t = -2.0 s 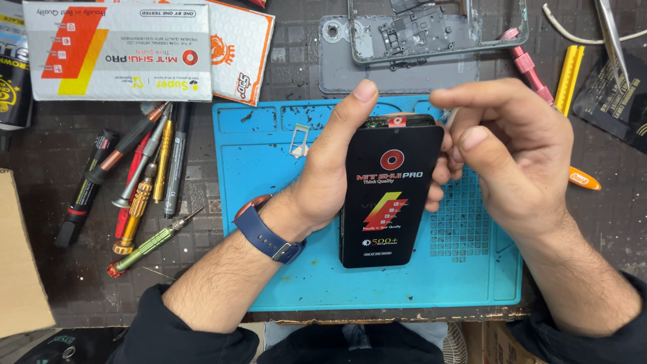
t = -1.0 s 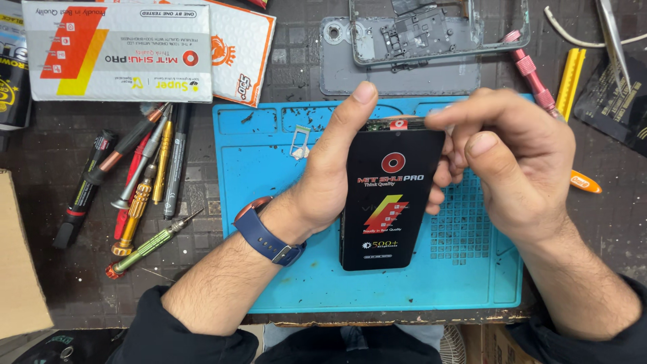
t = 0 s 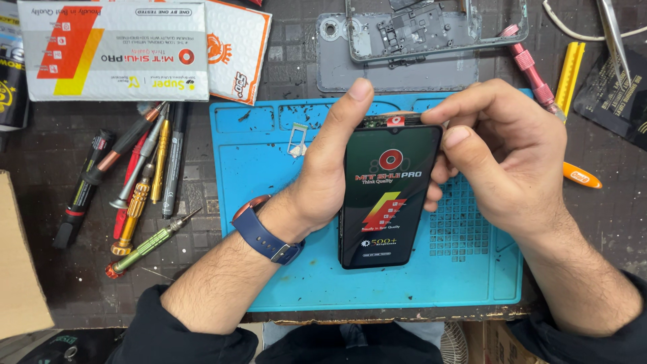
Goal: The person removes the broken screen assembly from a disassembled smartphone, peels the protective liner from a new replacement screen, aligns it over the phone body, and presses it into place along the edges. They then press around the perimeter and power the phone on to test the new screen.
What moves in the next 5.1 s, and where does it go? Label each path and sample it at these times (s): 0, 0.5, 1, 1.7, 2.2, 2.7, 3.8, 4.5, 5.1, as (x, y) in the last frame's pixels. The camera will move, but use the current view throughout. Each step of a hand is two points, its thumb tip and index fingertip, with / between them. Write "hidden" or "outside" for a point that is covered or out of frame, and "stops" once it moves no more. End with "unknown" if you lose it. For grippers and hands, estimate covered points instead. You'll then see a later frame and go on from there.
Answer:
black smartphone with printed screen film: (387, 193) (388, 192) (389, 189) (386, 189) (383, 187) (381, 186) (377, 182) (382, 187) (382, 187)
left hand: (351, 82)/(438, 149) (352, 79)/(438, 146) (348, 75)/(430, 148) (346, 76)/(438, 141) (346, 71)/(435, 140) (338, 65)/(432, 133) (320, 69)/(426, 115) (336, 77)/(435, 128) (334, 76)/(430, 132)
right hand: (450, 129)/(439, 122) (435, 178)/(472, 111) (379, 250)/(392, 225) (435, 186)/(481, 152) (407, 290)/(383, 288) (410, 285)/(391, 267) (379, 245)/(435, 122) (394, 211)/(457, 108) (410, 208)/(464, 107)

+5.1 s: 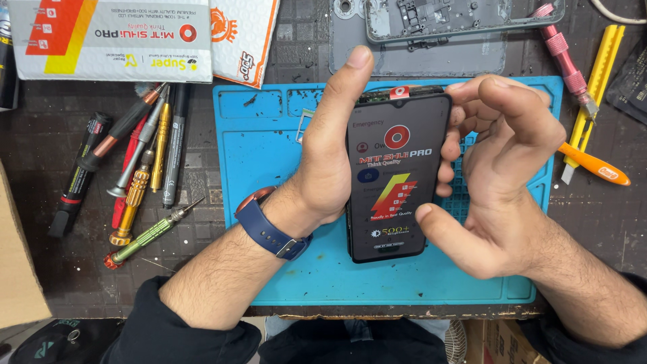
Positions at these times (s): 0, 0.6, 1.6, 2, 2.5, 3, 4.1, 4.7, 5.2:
left hand: (349, 55)/(449, 119) (355, 59)/(450, 124) (341, 52)/(449, 118) (345, 58)/(443, 122) (352, 64)/(445, 125) (351, 62)/(446, 117) (334, 53)/(447, 106) (339, 57)/(443, 106) (345, 51)/(446, 118)
right hand: (424, 201)/(494, 89) (383, 201)/(484, 102) (412, 206)/(465, 103) (389, 210)/(459, 113) (366, 221)/(460, 120) (368, 231)/(451, 123) (412, 229)/(448, 122) (369, 236)/(442, 124) (401, 266)/(405, 222)

